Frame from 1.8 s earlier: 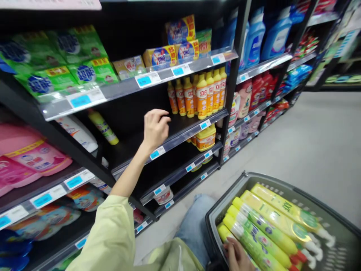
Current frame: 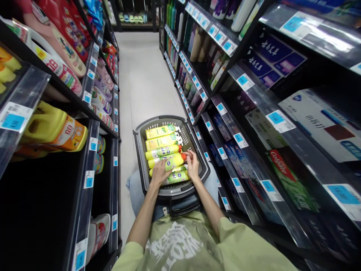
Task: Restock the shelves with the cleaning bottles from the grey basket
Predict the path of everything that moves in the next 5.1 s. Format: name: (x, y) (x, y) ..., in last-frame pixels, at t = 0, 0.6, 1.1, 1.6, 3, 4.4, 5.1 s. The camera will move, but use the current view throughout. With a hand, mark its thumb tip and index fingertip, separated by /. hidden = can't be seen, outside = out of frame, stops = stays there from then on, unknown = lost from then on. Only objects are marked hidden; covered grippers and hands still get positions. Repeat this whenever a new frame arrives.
yellow cleaner bottle with red cap: (169, 163) (173, 164) (187, 160) (183, 157) (182, 163) stops
left hand: (171, 168)/(168, 160) (172, 172)/(171, 159) (180, 182)/(179, 168) (178, 178)/(178, 172) (178, 176)/(179, 173) (179, 180)/(178, 174) unknown
right hand: (187, 156)/(186, 151) (171, 173)/(171, 170) (185, 161)/(188, 159) (183, 158)/(184, 156) (186, 154)/(181, 156) (178, 158)/(177, 158) (178, 158)/(179, 157)

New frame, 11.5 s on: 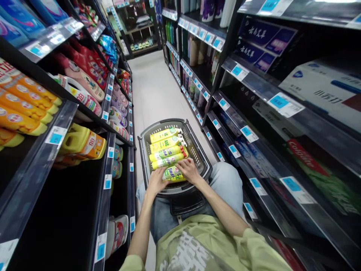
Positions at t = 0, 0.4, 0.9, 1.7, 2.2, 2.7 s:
right hand: (180, 167)/(176, 166) (183, 164)/(183, 154) (169, 178)/(173, 170) (171, 171)/(174, 162) (168, 174)/(172, 164) (165, 178)/(173, 163)

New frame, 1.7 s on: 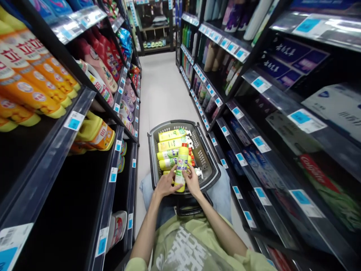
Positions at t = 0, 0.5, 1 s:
right hand: (182, 170)/(184, 162) (179, 173)/(182, 163) (176, 177)/(183, 162)

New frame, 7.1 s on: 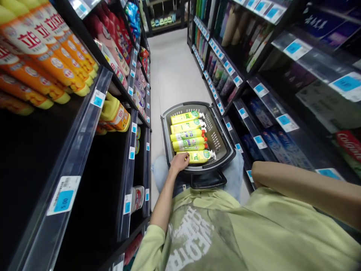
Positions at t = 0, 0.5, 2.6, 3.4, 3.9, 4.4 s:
left hand: (188, 157)/(189, 157) (187, 157)/(188, 156) (190, 157)/(179, 142) stops

